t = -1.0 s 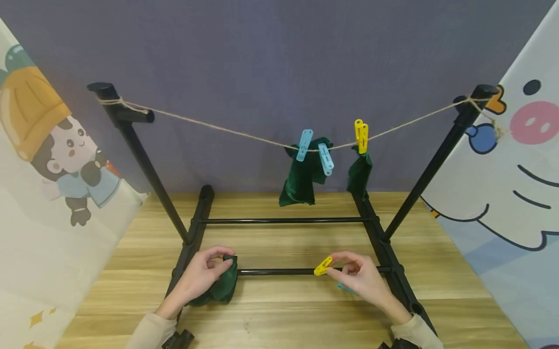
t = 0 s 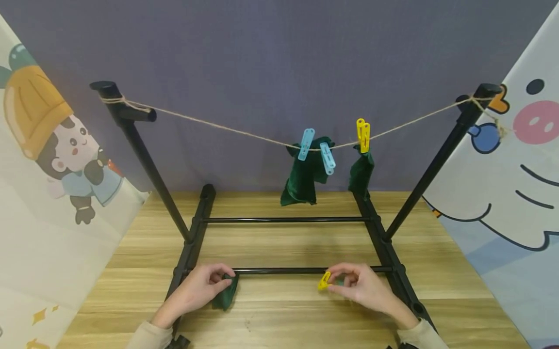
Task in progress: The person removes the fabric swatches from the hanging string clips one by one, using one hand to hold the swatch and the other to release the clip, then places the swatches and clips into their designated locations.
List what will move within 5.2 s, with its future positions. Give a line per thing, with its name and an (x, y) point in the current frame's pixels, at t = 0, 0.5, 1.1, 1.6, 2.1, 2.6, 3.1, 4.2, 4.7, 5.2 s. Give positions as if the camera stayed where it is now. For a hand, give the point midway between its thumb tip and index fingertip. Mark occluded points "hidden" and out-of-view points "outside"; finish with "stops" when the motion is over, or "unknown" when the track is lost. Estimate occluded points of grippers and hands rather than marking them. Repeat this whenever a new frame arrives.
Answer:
yellow clothespin: (324, 281) (325, 287) (324, 292) stops
left hand: (234, 282) (230, 295) (228, 293) (229, 291) (229, 287) (233, 274) (239, 265) (251, 251) (252, 240) (257, 232)
right hand: (330, 285) (331, 291) (334, 300) (335, 298) (336, 297) (332, 281) (329, 266) (328, 251) (330, 242) (333, 234)

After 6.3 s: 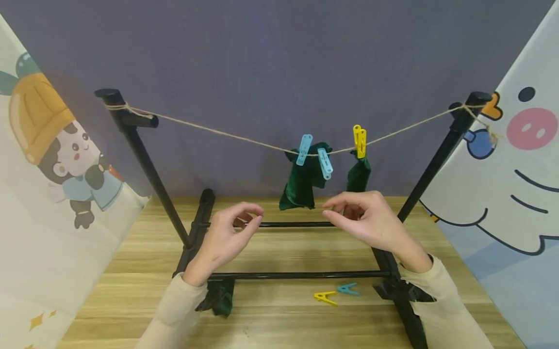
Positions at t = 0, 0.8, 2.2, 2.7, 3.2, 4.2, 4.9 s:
green fabric swatch: (297, 186) (297, 186) (298, 187) (300, 189) (299, 190) (293, 207) (288, 210)
blue clothespin: (304, 149) (304, 149) (304, 151) (304, 153) (305, 154) (313, 141) (317, 146)
left hand: (264, 217) (265, 209) (291, 182) (298, 183) (296, 185) (291, 188) (286, 195)
right hand: (328, 216) (331, 191) (313, 134) (310, 143) (311, 146) (324, 134) (330, 141)

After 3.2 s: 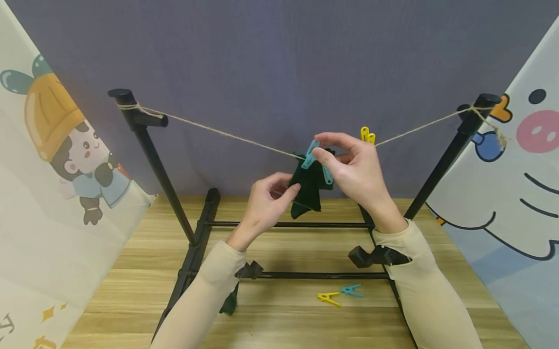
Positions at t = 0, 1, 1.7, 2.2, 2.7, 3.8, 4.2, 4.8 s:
green fabric swatch: (304, 190) (298, 207) (294, 210) (292, 214) (287, 218) (277, 228) (275, 234) (275, 239)
blue clothespin: (310, 154) (319, 142) (323, 147) (324, 153) (323, 167) (331, 191) (332, 203) (338, 216)
left hand: (301, 185) (296, 188) (291, 195) (289, 199) (284, 203) (275, 214) (273, 218) (272, 223)
right hand: (317, 146) (330, 135) (336, 142) (337, 149) (337, 160) (344, 184) (345, 196) (351, 210)

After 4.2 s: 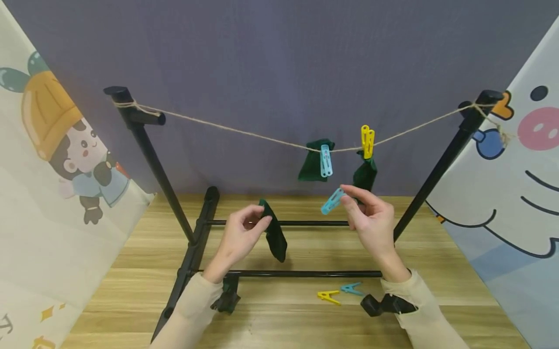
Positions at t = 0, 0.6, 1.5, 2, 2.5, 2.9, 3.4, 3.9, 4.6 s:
green fabric swatch: (274, 233) (274, 238) (271, 245) (267, 247) (258, 248) (248, 257) (232, 248) (219, 266) (221, 291)
blue clothespin: (332, 202) (338, 214) (341, 227) (344, 233) (346, 240) (348, 242) (347, 245) stops
left hand: (272, 217) (272, 222) (270, 232) (265, 235) (254, 237) (242, 244) (225, 241) (220, 246) (233, 277)
right hand: (345, 194) (351, 209) (353, 222) (356, 230) (357, 235) (359, 238) (358, 240) stops

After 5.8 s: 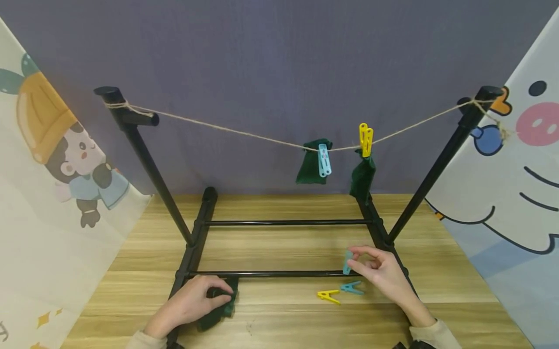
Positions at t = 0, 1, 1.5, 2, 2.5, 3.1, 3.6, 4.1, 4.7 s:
blue clothespin: (351, 287) (351, 287) (351, 287) (338, 286) (326, 286) (323, 286) stops
blue clothespin: (348, 262) (355, 275) (356, 277) (348, 280) (339, 285) (335, 288) stops
left hand: (232, 302) (232, 300) (232, 299) (233, 299) (232, 299) (233, 299) (233, 298) (232, 286) (237, 276)
right hand: (352, 259) (361, 275) (361, 279) (355, 283) (352, 291) (349, 292) (347, 293) (346, 284) (345, 265)

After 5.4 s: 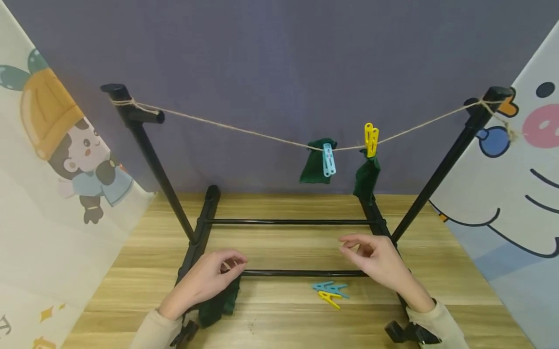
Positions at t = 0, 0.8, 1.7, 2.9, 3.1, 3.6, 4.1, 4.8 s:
green fabric swatch: (316, 163) (316, 163) (316, 163) (316, 163) (316, 163) (317, 167) (317, 170) (320, 179)
blue clothespin: (328, 160) (328, 160) (328, 160) (328, 160) (328, 160) (328, 159) (329, 158) (330, 145)
left hand: (249, 267) (268, 243) (282, 222) (301, 190) (302, 183) (310, 172) (311, 163) (319, 173)
right hand: (343, 248) (344, 223) (342, 195) (336, 172) (336, 171) (335, 165) (335, 161) (339, 144)

